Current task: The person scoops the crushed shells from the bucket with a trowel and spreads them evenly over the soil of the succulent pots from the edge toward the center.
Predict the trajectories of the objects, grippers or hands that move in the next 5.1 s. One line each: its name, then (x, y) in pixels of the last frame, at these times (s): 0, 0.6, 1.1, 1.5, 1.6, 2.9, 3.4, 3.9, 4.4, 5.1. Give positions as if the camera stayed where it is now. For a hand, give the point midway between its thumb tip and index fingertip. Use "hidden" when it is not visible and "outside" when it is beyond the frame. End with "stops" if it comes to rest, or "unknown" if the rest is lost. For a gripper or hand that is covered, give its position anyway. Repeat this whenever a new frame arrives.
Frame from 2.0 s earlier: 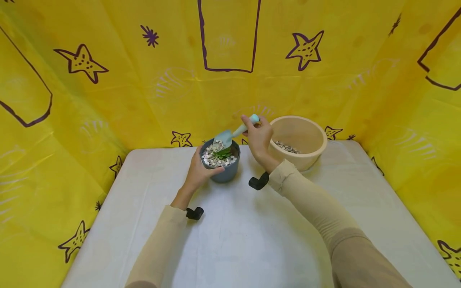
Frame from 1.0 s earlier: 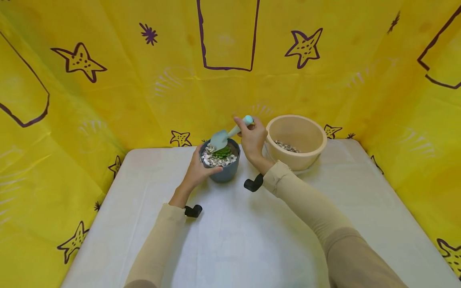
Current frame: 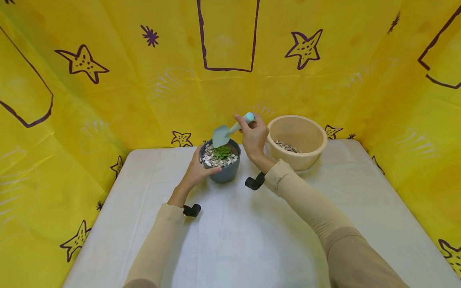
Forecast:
light blue trowel: (230, 131) (226, 137) (226, 139) (238, 131) (242, 129) (270, 115) (285, 105) (297, 105) (306, 109) (307, 113)
left hand: (208, 156) (209, 156) (209, 156) (208, 156) (207, 156) (218, 134) (230, 131) (241, 132) (250, 134) (262, 137)
right hand: (236, 116) (233, 120) (235, 120) (251, 111) (256, 108) (291, 91) (312, 81) (323, 80) (331, 84) (333, 87)

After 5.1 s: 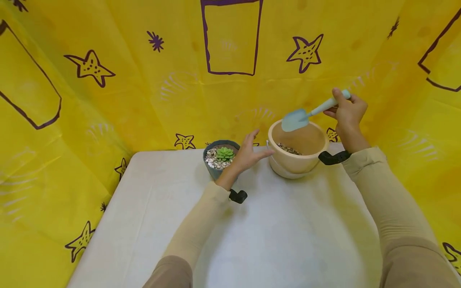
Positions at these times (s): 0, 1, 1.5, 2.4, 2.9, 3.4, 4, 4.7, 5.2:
light blue trowel: (309, 115) (311, 126) (309, 133) (301, 141) (293, 142) stops
left hand: (264, 139) (273, 142) stops
right hand: (334, 90) (327, 102) (318, 114) (297, 129) (288, 129) (286, 134) (288, 133) (286, 129) (292, 128)

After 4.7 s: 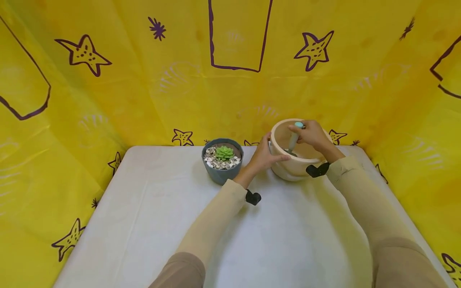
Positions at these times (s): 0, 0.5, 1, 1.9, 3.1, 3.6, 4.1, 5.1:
light blue trowel: (292, 145) (295, 145) (295, 145) (299, 142) (304, 139) (313, 135) (315, 136) (316, 132)
right hand: (290, 129) (296, 127) (300, 127) (314, 120) (326, 118) (337, 117) (343, 118) (346, 113)

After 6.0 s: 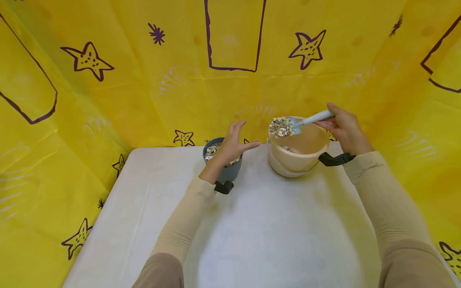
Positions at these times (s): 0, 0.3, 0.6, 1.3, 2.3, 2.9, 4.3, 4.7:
light blue trowel: (299, 123) (289, 124) (281, 125) (268, 128) (254, 133) (249, 137) (241, 139) (240, 139)
left hand: (251, 131) (248, 132) (242, 132) (223, 133) (210, 147) (213, 152) (210, 155) (210, 156)
right hand: (326, 104) (316, 104) (307, 104) (291, 107) (275, 115) (272, 118) (260, 119) (258, 120)

